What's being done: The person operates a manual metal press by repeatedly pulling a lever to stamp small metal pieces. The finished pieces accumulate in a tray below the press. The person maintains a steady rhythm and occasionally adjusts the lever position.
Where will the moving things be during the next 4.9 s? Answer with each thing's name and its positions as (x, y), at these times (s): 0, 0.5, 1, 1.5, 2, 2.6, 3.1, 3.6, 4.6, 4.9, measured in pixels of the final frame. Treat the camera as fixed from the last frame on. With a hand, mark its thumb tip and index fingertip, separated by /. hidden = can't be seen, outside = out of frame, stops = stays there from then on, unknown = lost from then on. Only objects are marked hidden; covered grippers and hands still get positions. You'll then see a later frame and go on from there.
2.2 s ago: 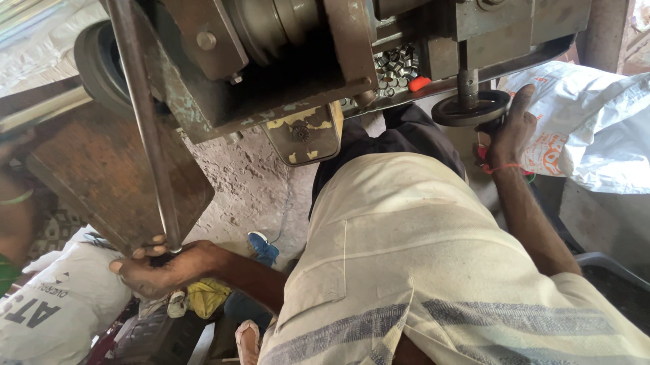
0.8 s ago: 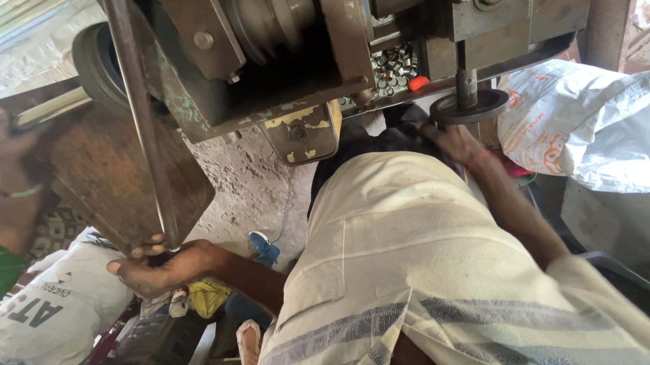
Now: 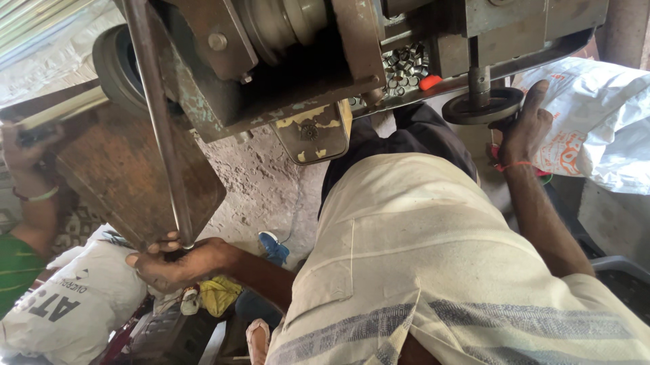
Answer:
left hand: (131, 270)/(163, 251) (129, 267)/(160, 250) (136, 271)/(161, 255) (128, 269)/(154, 249) (124, 264)/(155, 250) (133, 267)/(160, 247) (138, 270)/(155, 252) (128, 268)/(157, 253) (133, 266)/(164, 251) (145, 275)/(171, 252)
right hand: (543, 89)/(500, 103) (453, 118)/(458, 118) (458, 138)/(455, 135) (483, 120)/(476, 119) (532, 96)/(494, 109) (500, 105)/(482, 117) (459, 144)/(465, 149) (456, 130)/(456, 123) (558, 82)/(519, 118) (458, 116)/(450, 123)

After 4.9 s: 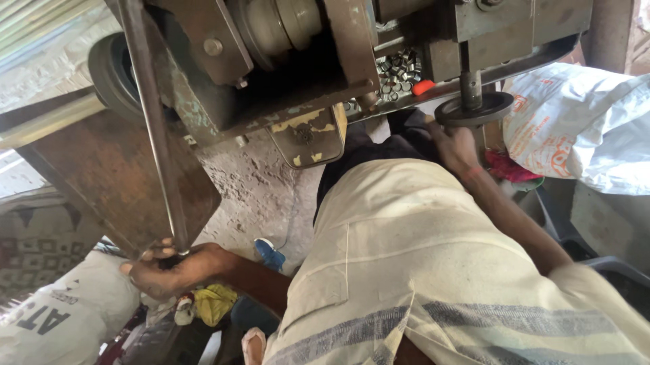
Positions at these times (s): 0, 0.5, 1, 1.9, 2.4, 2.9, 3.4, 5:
long steel lever: (155, 127) (160, 126) (156, 153) (183, 173) (188, 182) (189, 184) (179, 206) (190, 198)
black handwheel: (474, 108) (463, 117) (415, 130) (332, 214) stops
left hand: (129, 278)/(157, 254) (133, 246)/(145, 239) (171, 221)/(165, 209) (192, 196)/(176, 176) (191, 193)/(183, 174) (193, 195)/(184, 179) (190, 226)/(183, 219) (207, 222)/(200, 213)
right hand: (445, 115)/(438, 122) (449, 125)/(443, 128) (408, 137)/(410, 130) (448, 53)/(463, 10) (470, 25)/outside (462, 13)/outside (386, 15)/(388, 0) outside

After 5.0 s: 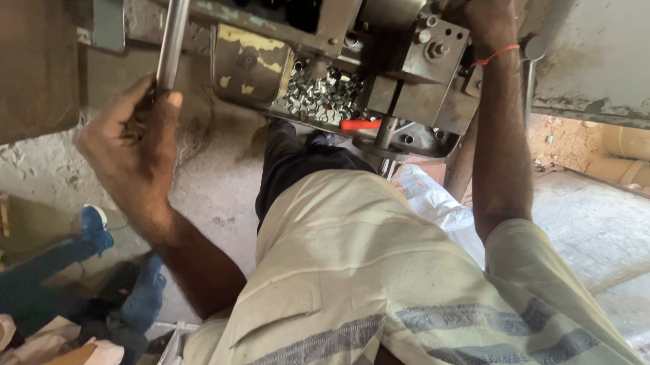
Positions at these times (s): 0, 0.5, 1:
long steel lever: (172, 46) (177, 60) (177, 61)

